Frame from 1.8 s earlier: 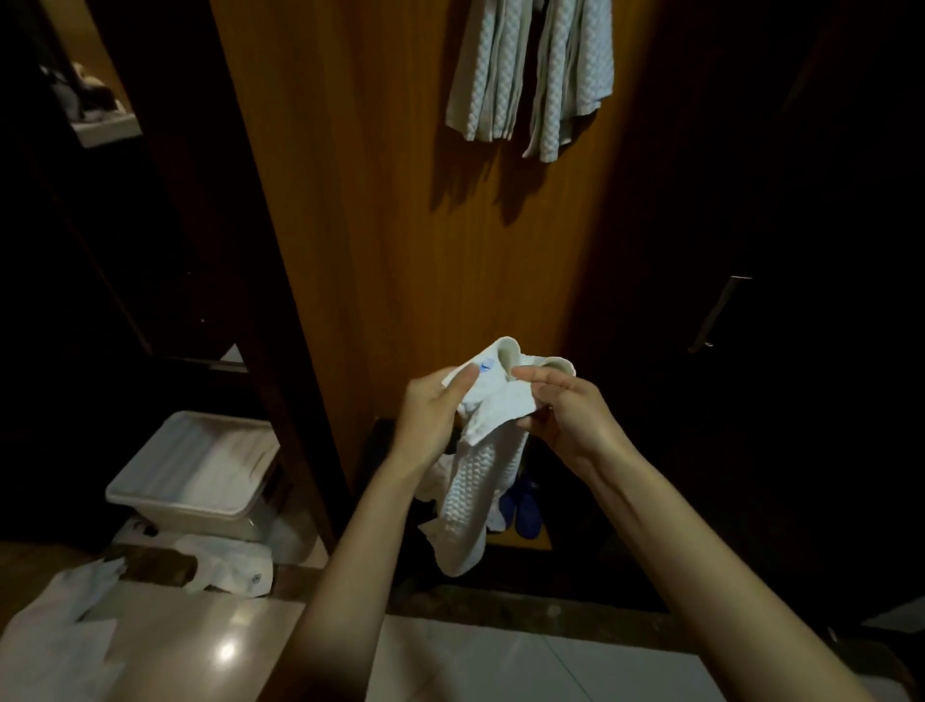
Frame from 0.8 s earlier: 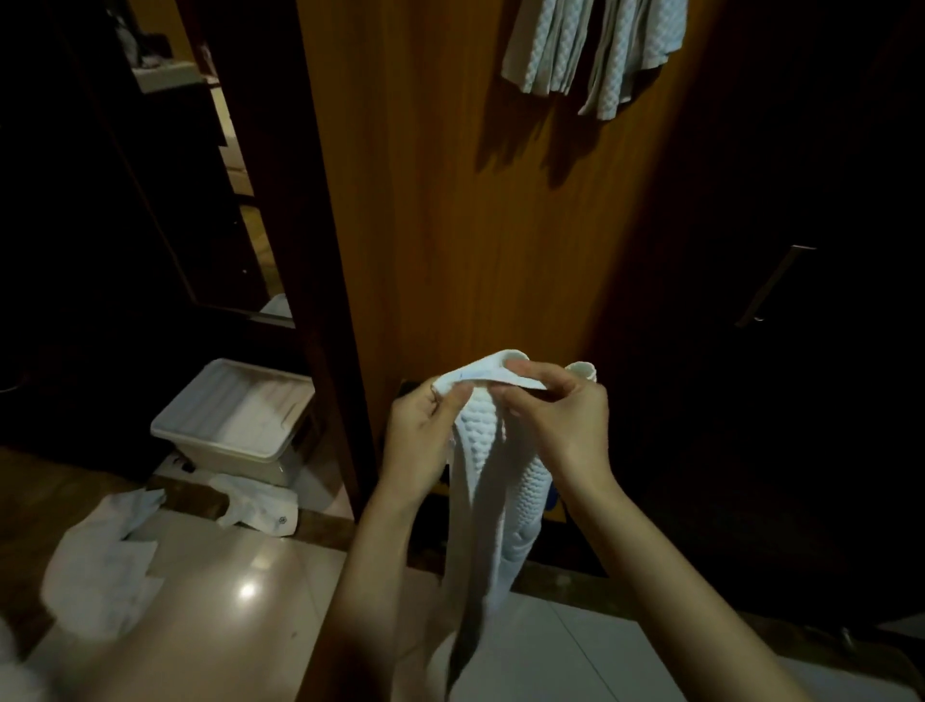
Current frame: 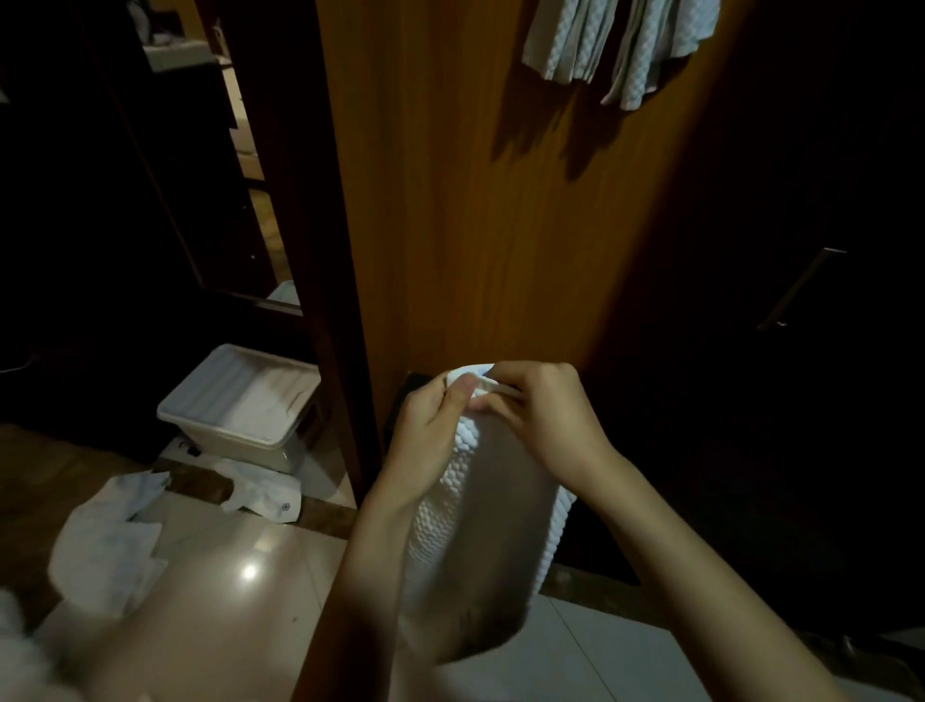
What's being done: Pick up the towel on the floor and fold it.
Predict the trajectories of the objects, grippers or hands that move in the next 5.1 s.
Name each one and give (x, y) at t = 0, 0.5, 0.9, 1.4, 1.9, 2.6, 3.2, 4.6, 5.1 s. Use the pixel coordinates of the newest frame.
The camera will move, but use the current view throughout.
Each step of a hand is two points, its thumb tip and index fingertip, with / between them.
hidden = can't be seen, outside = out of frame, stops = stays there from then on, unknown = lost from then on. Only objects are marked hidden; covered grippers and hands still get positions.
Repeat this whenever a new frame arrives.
white textured towel with embossed logo: (481, 521) (498, 527) (494, 510) (469, 523) (462, 514) (467, 477) (462, 483) (445, 510) (491, 512)
left hand: (469, 372)/(501, 372) (475, 386)/(498, 385) (454, 394)/(475, 404) (415, 410)/(437, 418) (379, 400)/(399, 405) (417, 385)/(430, 402) (377, 378)/(393, 388) (406, 379)/(425, 391) (469, 381)/(491, 381)
right hand: (467, 395)/(497, 415) (465, 408)/(505, 383) (498, 394)/(520, 446) (511, 518)/(507, 515) (586, 418)/(596, 434) (595, 430)/(579, 437) (569, 392)/(590, 383) (474, 466)/(473, 465) (491, 404)/(507, 405)

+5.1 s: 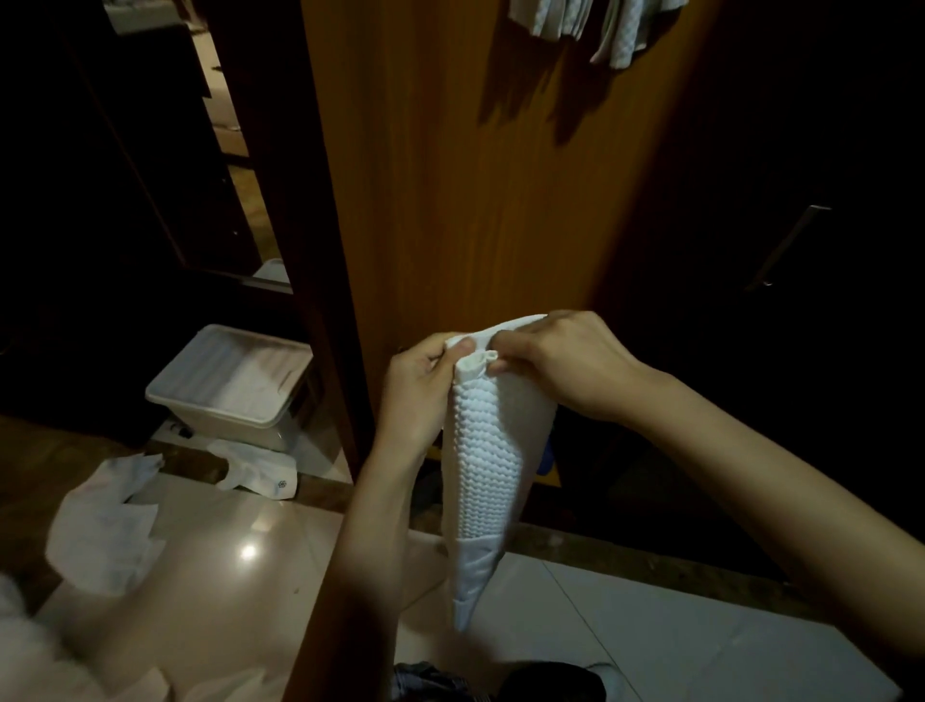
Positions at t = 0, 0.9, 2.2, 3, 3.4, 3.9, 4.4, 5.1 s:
white textured towel with embossed logo: (488, 463) (468, 497) (493, 364) (505, 233) (542, 196) (536, 258) (556, 188) outside
left hand: (465, 338)/(486, 336) (514, 394)/(473, 351) (490, 129)/(494, 149) (481, 84)/(516, 101) (553, 113)/(554, 83) outside outside outside
right hand: (486, 359)/(502, 360) (470, 364)/(499, 372) (497, 329)/(510, 269) (533, 12)/outside outside (565, 151)/(557, 116) (585, 108)/(565, 94) (527, 206)/(574, 193)

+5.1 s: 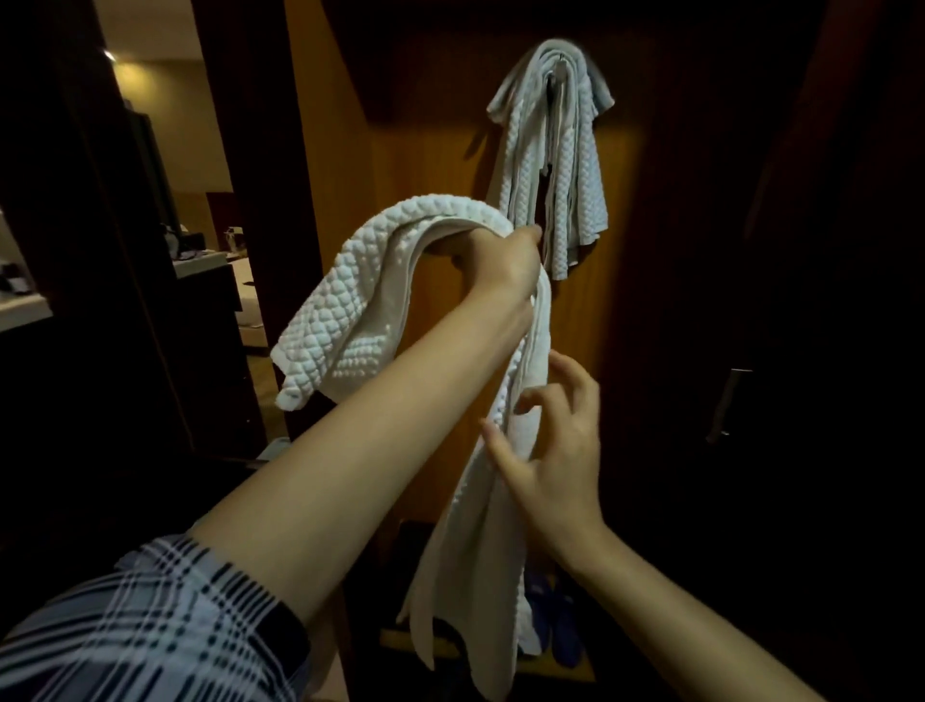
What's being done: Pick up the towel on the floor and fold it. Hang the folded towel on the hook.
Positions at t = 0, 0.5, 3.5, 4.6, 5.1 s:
white textured towel with embossed logo: (484, 232) (462, 210) (584, 69) (550, 166) (540, 185)
left hand: (534, 233)/(475, 234) (501, 224)/(425, 234) (495, 127)/(498, 126) (546, 240)/(548, 220) (508, 367)/(511, 355)
right hand: (484, 418)/(516, 407) (526, 431)/(529, 389) (620, 106)/(627, 85) (532, 244)/(557, 193) (540, 371)/(525, 354)

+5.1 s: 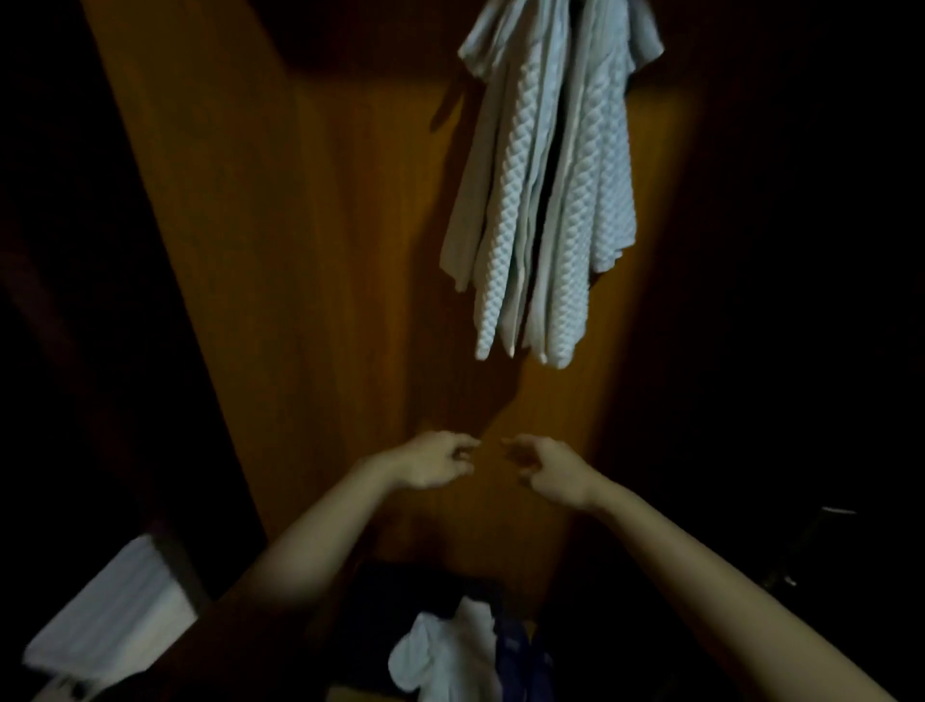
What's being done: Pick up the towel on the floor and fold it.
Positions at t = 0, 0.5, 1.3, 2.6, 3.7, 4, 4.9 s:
plain white towel: (451, 654) (451, 654) (445, 659) (433, 676) (500, 679) (540, 627) outside
left hand: (472, 461)/(481, 434) outside (413, 701)/(420, 689) (420, 619)/(417, 597) (390, 634)/(309, 644) (356, 527)/(346, 539) (385, 521)/(362, 509)
right hand: (520, 469)/(501, 434) outside (478, 666)/(490, 669) (441, 566)/(451, 584) (620, 453)/(606, 482) (685, 462)/(676, 485) outside

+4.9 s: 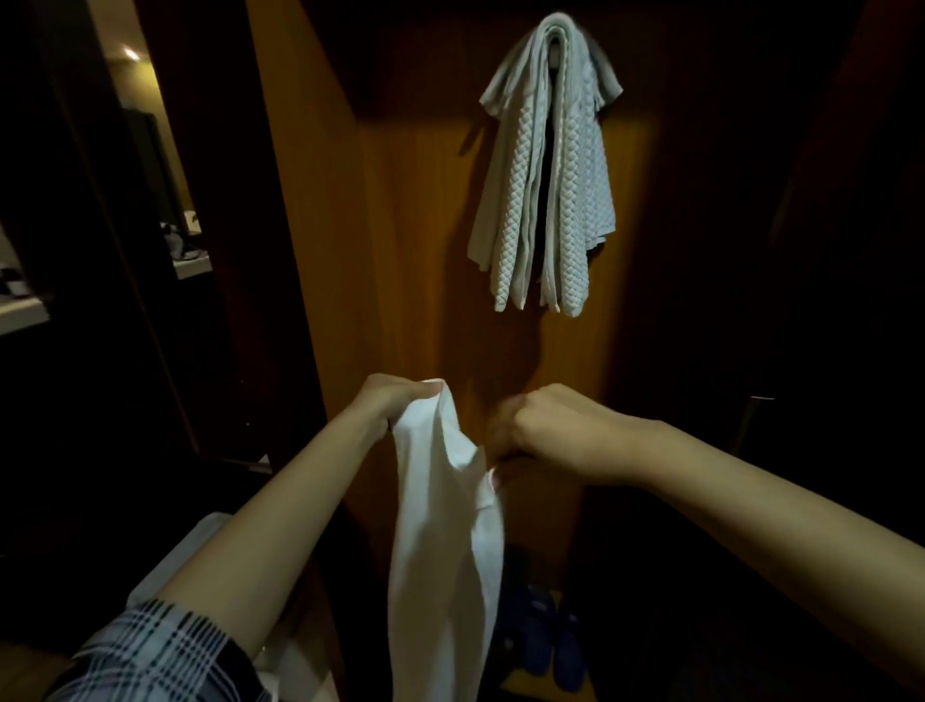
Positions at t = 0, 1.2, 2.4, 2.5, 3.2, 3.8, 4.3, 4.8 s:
plain white towel: (445, 543) (534, 581) (543, 580) (551, 584) (457, 617) (429, 609) (407, 602) (407, 608)
left hand: (445, 388)/(427, 392) (491, 403)/(498, 361) (493, 390)/(497, 384) (508, 392)/(501, 382) (457, 450)/(457, 420) unknown
right hand: (483, 471)/(483, 463) (500, 411)/(519, 437) (505, 395)/(520, 410) (508, 396)/(523, 411) (520, 546)/(539, 531) unknown

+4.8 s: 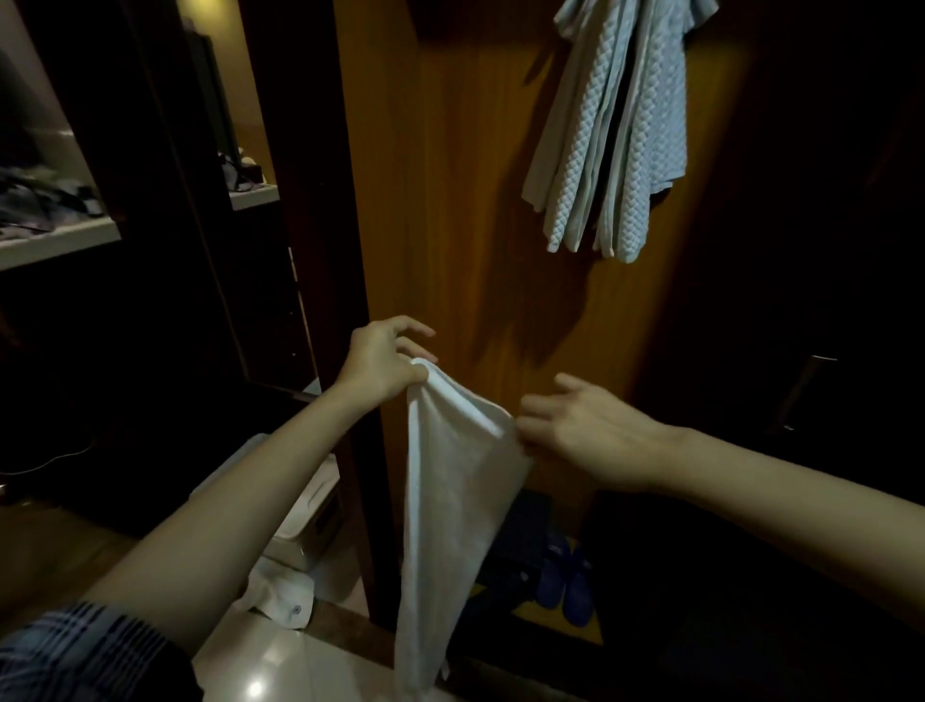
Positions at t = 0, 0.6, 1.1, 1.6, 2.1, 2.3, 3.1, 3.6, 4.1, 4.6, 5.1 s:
plain white towel: (454, 507) (470, 490) (463, 504) (473, 511) (505, 489) (495, 477) (479, 457) (493, 429) (511, 407) (513, 411) (518, 401)
left hand: (427, 375)/(436, 335) (420, 364)/(434, 353) (430, 379)/(470, 378) (463, 362)/(500, 329) (491, 345)/(498, 298) (492, 341)/(505, 293) (478, 311)/(487, 244) (513, 336)/(510, 332) (529, 377)/(532, 359) (550, 333)/(551, 326) (505, 214)/(501, 224)
right hand: (524, 444)/(519, 443) (554, 388)/(522, 387) (540, 416)/(519, 415) (496, 390)/(474, 373) (491, 339)/(495, 338) (497, 339)/(502, 335) (502, 340)/(491, 351) (499, 247)/(491, 255) (530, 191)/(524, 207) (562, 194)/(549, 224) (492, 331)/(487, 324)

